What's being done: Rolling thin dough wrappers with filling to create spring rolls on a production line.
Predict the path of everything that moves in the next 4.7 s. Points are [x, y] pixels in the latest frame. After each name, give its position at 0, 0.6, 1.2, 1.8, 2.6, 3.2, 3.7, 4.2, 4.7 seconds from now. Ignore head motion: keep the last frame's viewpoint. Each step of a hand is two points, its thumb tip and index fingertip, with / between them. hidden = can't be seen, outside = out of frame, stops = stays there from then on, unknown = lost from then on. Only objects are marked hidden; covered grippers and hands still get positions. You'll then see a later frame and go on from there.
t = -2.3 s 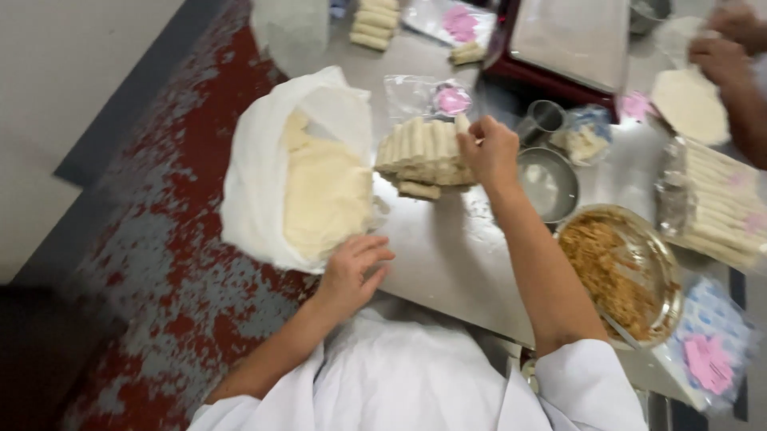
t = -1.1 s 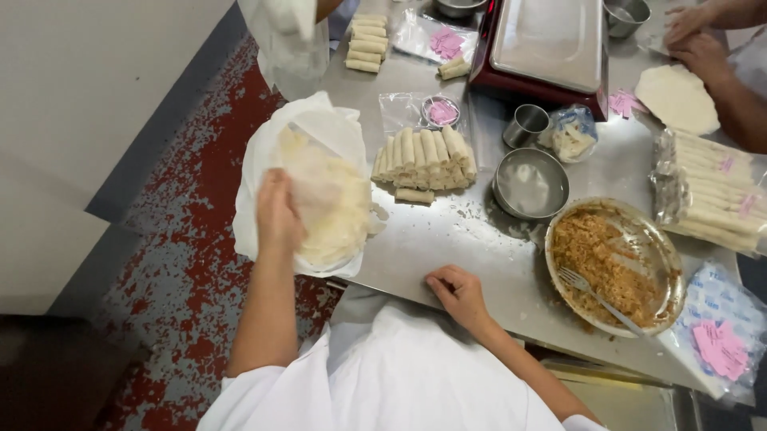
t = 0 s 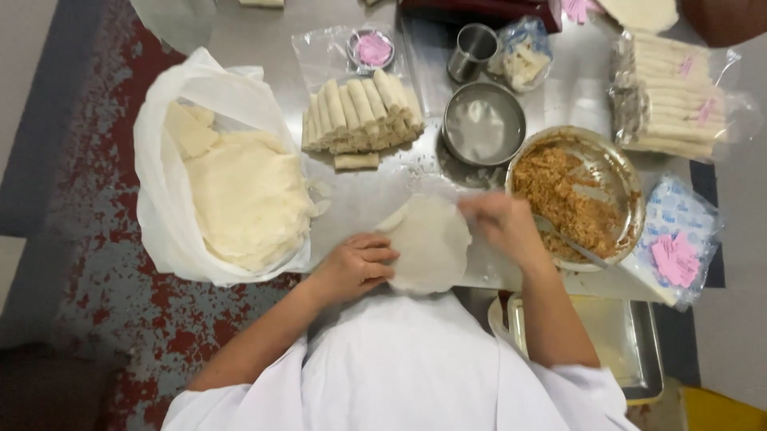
metal fork: [569, 242] [569, 242] [575, 233] [581, 226] [564, 247] [456, 248] [515, 254] [572, 247] [572, 247]
thin dough wrapper: [425, 243] [419, 243] [422, 240] [422, 240] [422, 240] [422, 240] [422, 240] [435, 228] [420, 233]
left hand: [391, 277]/[391, 275] [410, 280]/[413, 246] [404, 283]/[409, 248] [404, 280]/[412, 246] [405, 280]/[413, 247] [409, 280]/[402, 275] [410, 270]/[394, 277] [430, 247]/[438, 215] [403, 259]/[405, 251]
right hand: [477, 218]/[462, 212] [432, 216]/[437, 184] [529, 228]/[537, 213] [607, 263]/[601, 253] [583, 274]/[580, 261] [495, 254]/[490, 254] [546, 267]/[542, 260] [452, 252]/[450, 235] [446, 259]/[446, 257]

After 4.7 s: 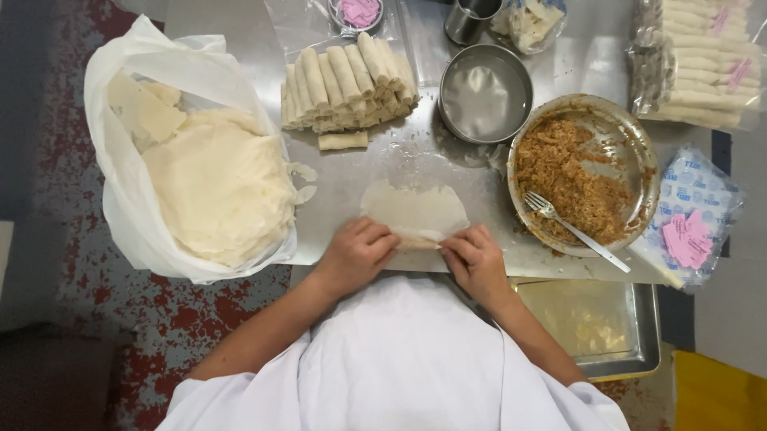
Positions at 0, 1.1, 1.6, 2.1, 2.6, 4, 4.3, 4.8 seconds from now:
thin dough wrapper: [415, 217] [410, 210] [416, 209] [411, 200] [410, 190] [362, 54] stops
thin dough wrapper: hidden hidden hidden hidden hidden [224, 177] [228, 174] [208, 172]
left hand: [395, 248]/[397, 239] [402, 234]/[403, 231] [402, 230]/[405, 227] [399, 206]/[398, 201] [398, 189]/[399, 184] [268, 232]/[257, 210] [284, 217]/[269, 199] [185, 181]/[192, 181]
right hand: [441, 247]/[442, 244] [421, 238]/[414, 233] [428, 234]/[425, 225] [430, 204]/[425, 201] [423, 187]/[421, 182] [364, 51]/[376, 48] [390, 132]/[392, 130] [415, 250]/[412, 250]

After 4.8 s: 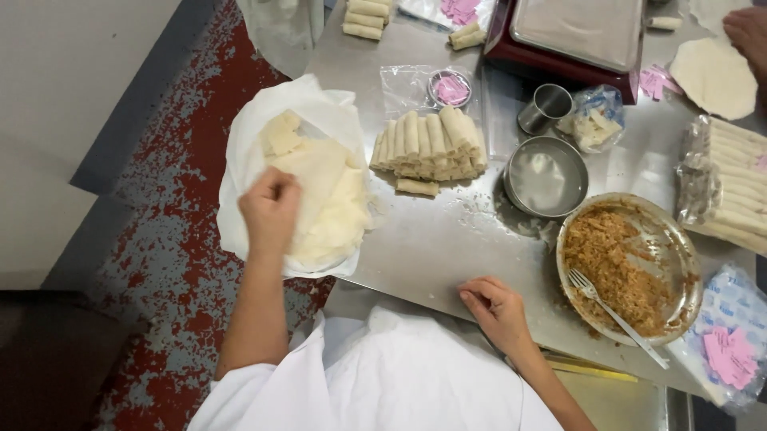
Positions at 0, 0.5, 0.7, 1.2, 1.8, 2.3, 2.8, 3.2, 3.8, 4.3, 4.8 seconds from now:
metal fork: [616, 316] [616, 316] [616, 316] [616, 316] [616, 316] [616, 316] [616, 316] [616, 316] [616, 316] [616, 316] [606, 301]
thin dough wrapper: [312, 186] [404, 250] [438, 267] [431, 260] [472, 266] [463, 281] [466, 282] [462, 270] [453, 273] [456, 262] [459, 272]
torn dough wrapper piece: hidden hidden hidden hidden [351, 215] [323, 197] [323, 197] [323, 197] [323, 197] [323, 197] hidden
left hand: [294, 188]/[301, 188] [378, 212]/[381, 200] [418, 261]/[421, 244] [391, 250]/[396, 241] [319, 198]/[316, 178] [452, 281]/[461, 254] [443, 266]/[445, 277] [419, 250]/[429, 227] [430, 300]/[437, 292] [444, 286]/[441, 286] [429, 308]/[447, 292]
right hand: [463, 294]/[459, 293] [487, 244]/[441, 243] [467, 257]/[466, 249] [483, 256]/[481, 242] [493, 267]/[493, 256] [489, 263]/[479, 251] [504, 284]/[508, 278] [520, 218]/[512, 210] [443, 255]/[451, 221] [455, 298]/[462, 275] [607, 323]/[624, 323]

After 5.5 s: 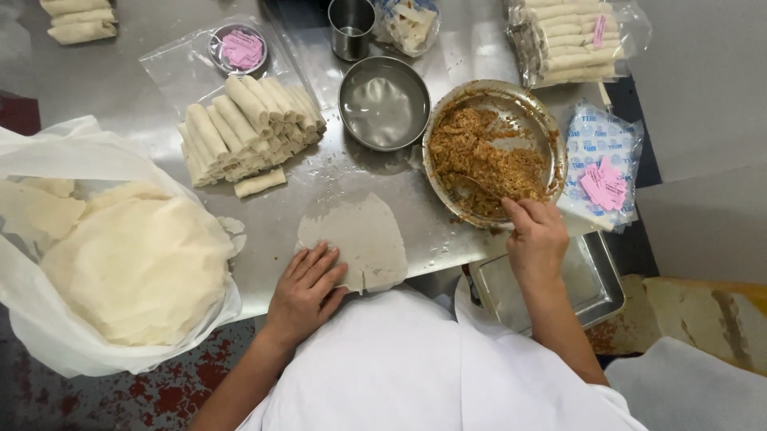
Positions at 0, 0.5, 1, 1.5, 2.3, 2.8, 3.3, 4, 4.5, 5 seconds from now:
metal fork: [489, 195] [495, 207] [449, 242] [385, 255] [487, 209] stops
thin dough wrapper: [356, 243] [356, 243] [356, 243] [356, 243] [351, 244] [354, 223] [353, 235] [356, 228] [333, 232] [347, 222]
left hand: [348, 286]/[347, 266] [348, 286]/[347, 266] [350, 286]/[347, 281] [350, 291]/[347, 289] [346, 288]/[344, 288] [347, 249]/[340, 211] [331, 274]/[330, 259] [331, 248]/[316, 250] [309, 256]/[309, 256] [350, 253]/[351, 234]
right hand: [521, 214]/[503, 204] [523, 232]/[510, 221] [474, 254]/[473, 244] [428, 249]/[419, 249] [390, 279]/[389, 275] [368, 235]/[356, 221] [386, 251]/[384, 248] [391, 239]/[383, 237] [362, 247]/[349, 247] [363, 244]/[354, 236]

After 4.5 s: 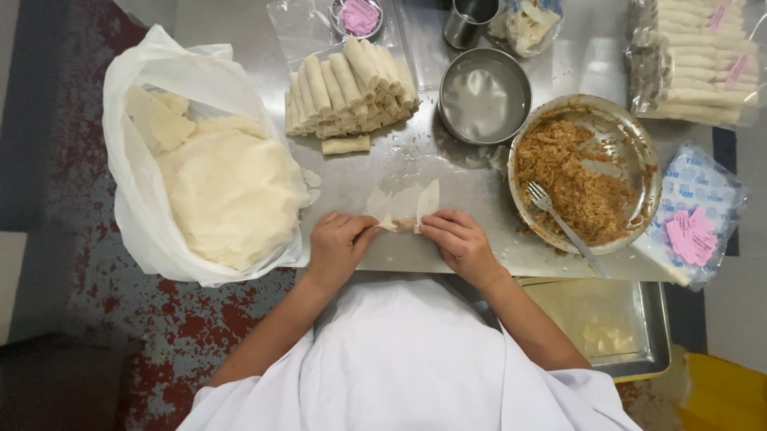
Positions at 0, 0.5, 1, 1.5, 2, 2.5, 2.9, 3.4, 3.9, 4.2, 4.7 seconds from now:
thin dough wrapper: [404, 208] [419, 202] [416, 199] [412, 193] [415, 179] [410, 183] [370, 95] [364, 56] [371, 63] stops
thin dough wrapper: hidden hidden hidden hidden hidden hidden [231, 191] [225, 185] [225, 163] [237, 173] [405, 215]
left hand: [376, 225]/[376, 225] [413, 233]/[421, 215] [410, 203]/[405, 200] [404, 189]/[402, 182] [405, 178]/[403, 168] [403, 196]/[404, 176] [361, 224]/[352, 201] [280, 237]/[267, 232] [208, 186]/[205, 184] [206, 172]/[209, 169] [389, 215]/[383, 190]
right hand: [430, 229]/[418, 226] [430, 227]/[425, 217] [433, 213]/[429, 208] [428, 196]/[427, 190] [424, 189]/[425, 176] [427, 177]/[419, 172] [362, 123]/[363, 103] [349, 86]/[361, 84] [402, 234]/[396, 228] [409, 236]/[403, 229] [436, 209]/[434, 198]

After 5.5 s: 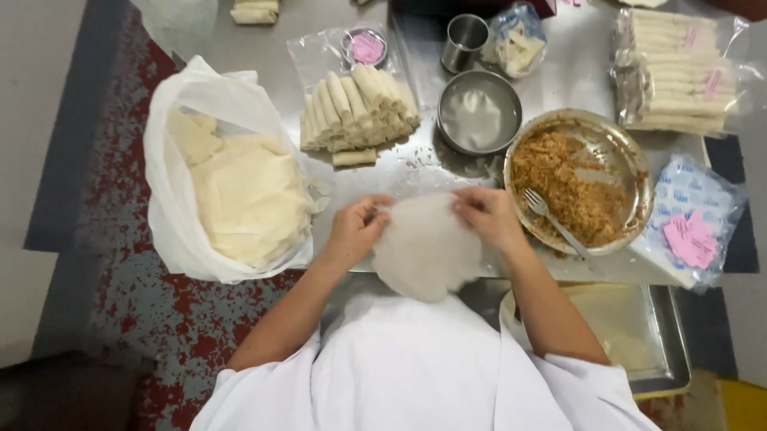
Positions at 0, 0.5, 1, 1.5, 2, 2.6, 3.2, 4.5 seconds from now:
metal fork: [556, 223] [556, 223] [556, 223] [554, 222] [622, 228] [591, 225] [607, 229] [547, 242]
left hand: [385, 219]/[391, 205] [385, 273]/[406, 246] [389, 266]/[401, 241] [392, 275]/[407, 239] [402, 271]/[409, 239] [400, 273]/[406, 240] [403, 274]/[407, 240] [410, 275]/[409, 249]
right hand: [454, 209]/[453, 200] [447, 147]/[461, 135] [388, 246]/[381, 204] [569, 249]/[578, 236] [642, 226]/[632, 217] [599, 226]/[596, 219] [639, 238]/[618, 227] [570, 255]/[572, 248]

